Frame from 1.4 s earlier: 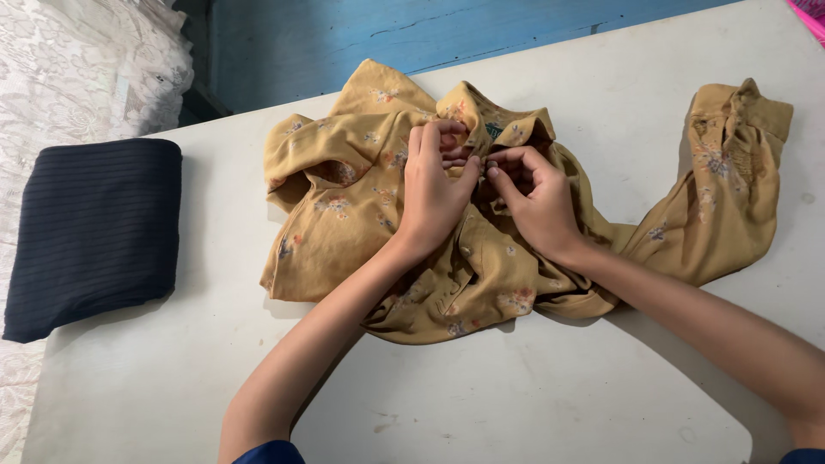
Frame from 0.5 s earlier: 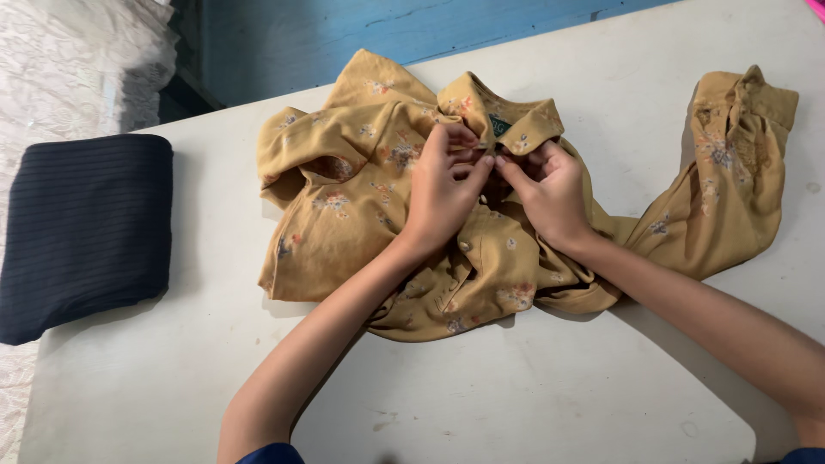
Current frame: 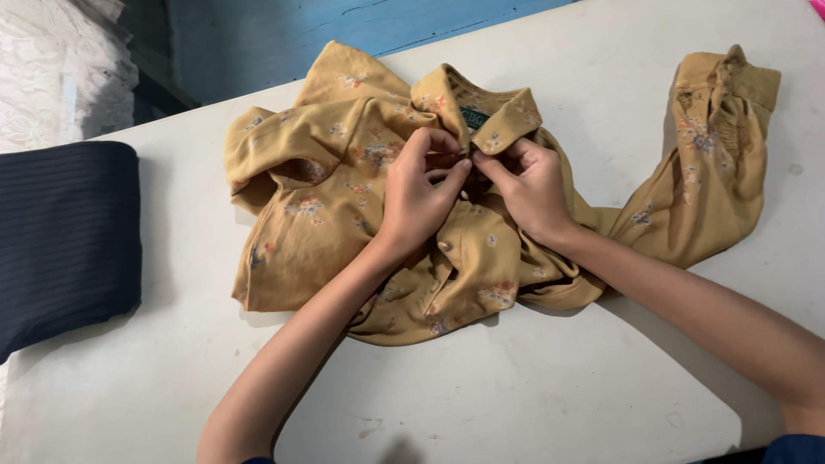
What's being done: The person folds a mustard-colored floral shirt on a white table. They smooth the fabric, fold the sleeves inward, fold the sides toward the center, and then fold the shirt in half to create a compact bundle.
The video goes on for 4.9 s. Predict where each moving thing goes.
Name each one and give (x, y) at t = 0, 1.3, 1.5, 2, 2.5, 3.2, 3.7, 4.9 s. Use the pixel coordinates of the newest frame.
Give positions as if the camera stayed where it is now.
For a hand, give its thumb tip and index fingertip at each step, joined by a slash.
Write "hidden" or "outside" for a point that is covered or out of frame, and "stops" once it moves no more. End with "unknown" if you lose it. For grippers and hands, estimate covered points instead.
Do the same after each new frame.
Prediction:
left hand: (465, 163)/(452, 149) (465, 166)/(460, 155) (467, 161)/(465, 148) (469, 155)/(465, 141) (464, 153)/(456, 141) (477, 156)/(455, 132) (457, 147)/(450, 128) (471, 155)/(462, 147)
right hand: (481, 157)/(476, 154) (479, 156)/(471, 156) (481, 151)/(474, 145) (483, 145)/(484, 145) (478, 148)/(477, 146) (488, 139)/(480, 136) (484, 138)/(481, 136) (482, 150)/(482, 147)

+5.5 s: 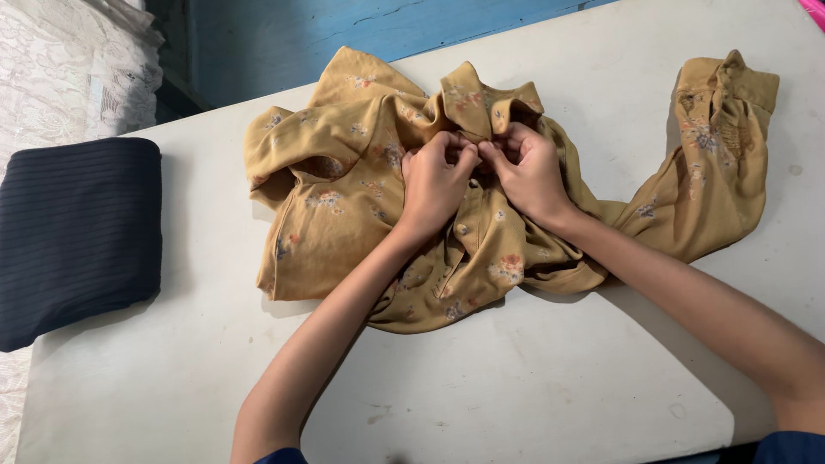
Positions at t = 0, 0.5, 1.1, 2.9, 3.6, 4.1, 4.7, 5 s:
mustard floral shirt: (482, 220) (483, 222) (481, 211) (424, 35) (426, 231) (441, 188) (429, 165) (423, 168)
left hand: (473, 149)/(468, 151) (466, 147)/(465, 149) (413, 128)/(400, 70) (174, 30)/(185, 11) (200, 216)/(209, 193) (349, 254)/(334, 182) (380, 346)/(414, 303) (308, 395)/(351, 358)
right hand: (484, 146)/(480, 141) (491, 139)/(508, 114) (558, 144)/(579, 115) (617, 100)/(613, 86) (521, 371)/(493, 356) (563, 150)/(594, 85) (662, 228)/(693, 180) (739, 118)/(729, 134)

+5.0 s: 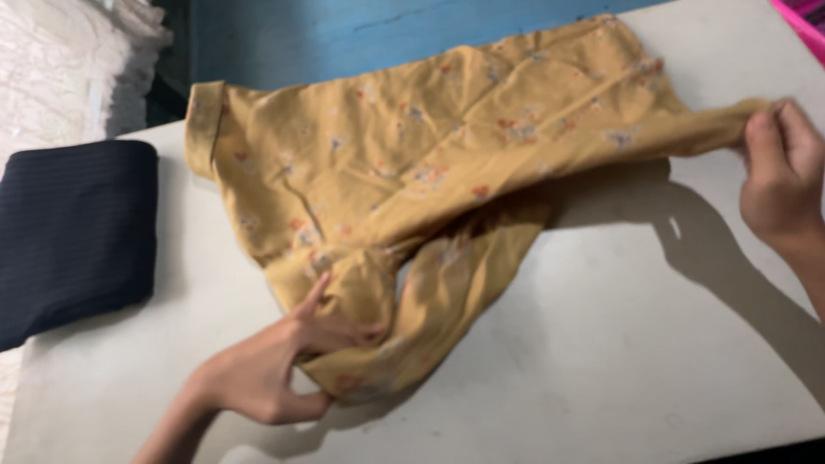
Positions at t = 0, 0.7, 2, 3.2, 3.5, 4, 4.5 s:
mustard floral shirt: (432, 174) (425, 167) (425, 146) (426, 174) (422, 177) (417, 183) (418, 182)
left hand: (319, 400)/(361, 363) (276, 302)/(267, 284) (209, 274)/(162, 235) (321, 166)/(277, 127) (342, 216)/(320, 168) (274, 433)/(285, 360) (235, 417)/(266, 374)
right hand: (748, 123)/(738, 138) (673, 104)/(677, 102) (624, 129)/(626, 113) (567, 132)/(602, 75) (539, 191)/(539, 132) (596, 248)/(593, 198) (603, 261)/(594, 209)

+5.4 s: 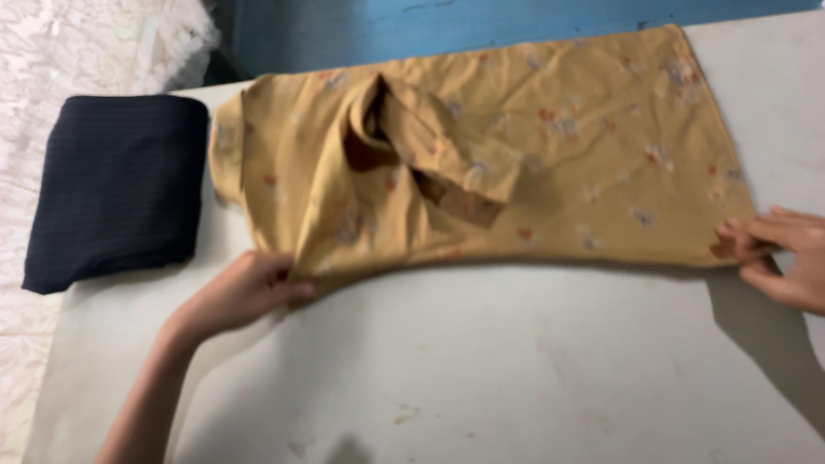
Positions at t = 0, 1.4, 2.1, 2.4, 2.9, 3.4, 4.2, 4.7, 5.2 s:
mustard floral shirt: (470, 168) (470, 153) (464, 153) (470, 156) (483, 174) (481, 185) (483, 182) (479, 177) (478, 178)
left hand: (315, 290)/(301, 291) (314, 123)/(297, 86) (307, 187)/(288, 151) (377, 237)/(379, 177) (364, 291)/(370, 228) (326, 134)/(315, 131) (352, 127)/(342, 123) (306, 61)/(296, 94) (447, 232)/(449, 206)
right hand: (750, 261)/(748, 254) (694, 128)/(723, 102) (652, 155)/(683, 108) (582, 192)/(582, 136) (604, 232)/(602, 172) (545, 260)/(538, 188) (477, 275)/(457, 215) (475, 274)/(466, 204) (495, 239)/(496, 167)

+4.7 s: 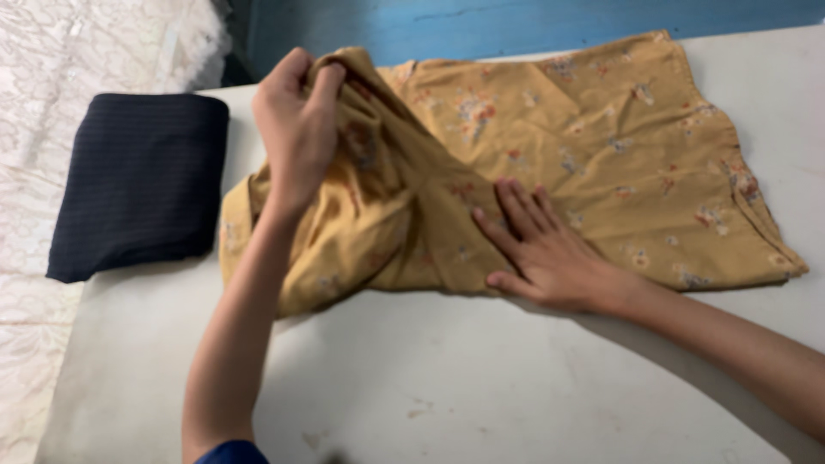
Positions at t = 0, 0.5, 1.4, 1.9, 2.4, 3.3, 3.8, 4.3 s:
left hand: (329, 62)/(318, 95) (463, 235)/(466, 209) (418, 278)/(357, 180) (372, 229)/(378, 195) (337, 211)/(347, 189) (301, 253)/(312, 222) (285, 249)/(291, 237) (249, 238)/(250, 228)
right hand: (489, 278)/(481, 208) (510, 244)/(513, 172) (506, 143)/(485, 132) (642, 240)/(654, 222) (609, 193)/(587, 152) (789, 176)/outside outside outside

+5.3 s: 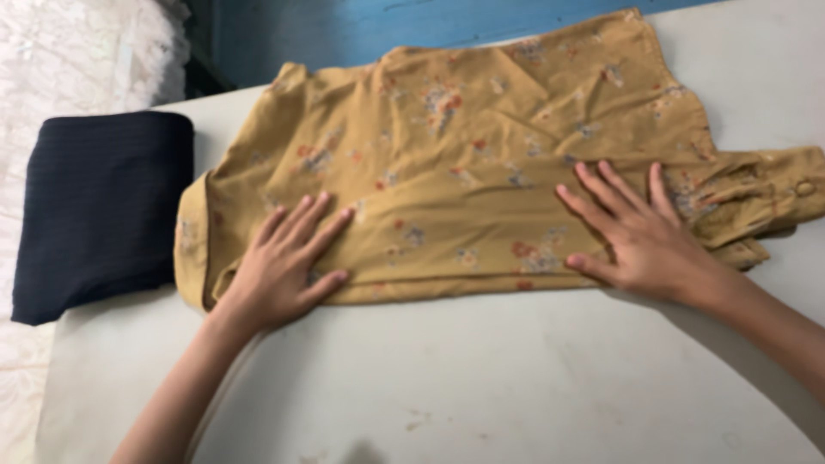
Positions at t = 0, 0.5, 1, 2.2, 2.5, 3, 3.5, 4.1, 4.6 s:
mustard floral shirt: (464, 187) (476, 206) (478, 230) (484, 209) (478, 209) (486, 213) (487, 208) (487, 237) (483, 244)
left hand: (344, 275)/(345, 210) (374, 331)/(380, 265) (482, 215)/(506, 193) (461, 212)/(468, 172) (440, 322)/(450, 236) (321, 116)/(289, 89) (287, 55)/(288, 64) (281, 261)/(280, 213) (309, 297)/(317, 275)
right hand: (571, 263)/(564, 186) (614, 257)/(606, 204) (519, 215)/(530, 201) (519, 232)/(514, 208) (560, 266)/(551, 192) (591, 120)/(589, 69) (649, 70)/(669, 50) (723, 181)/(736, 177) (697, 198)/(681, 200)

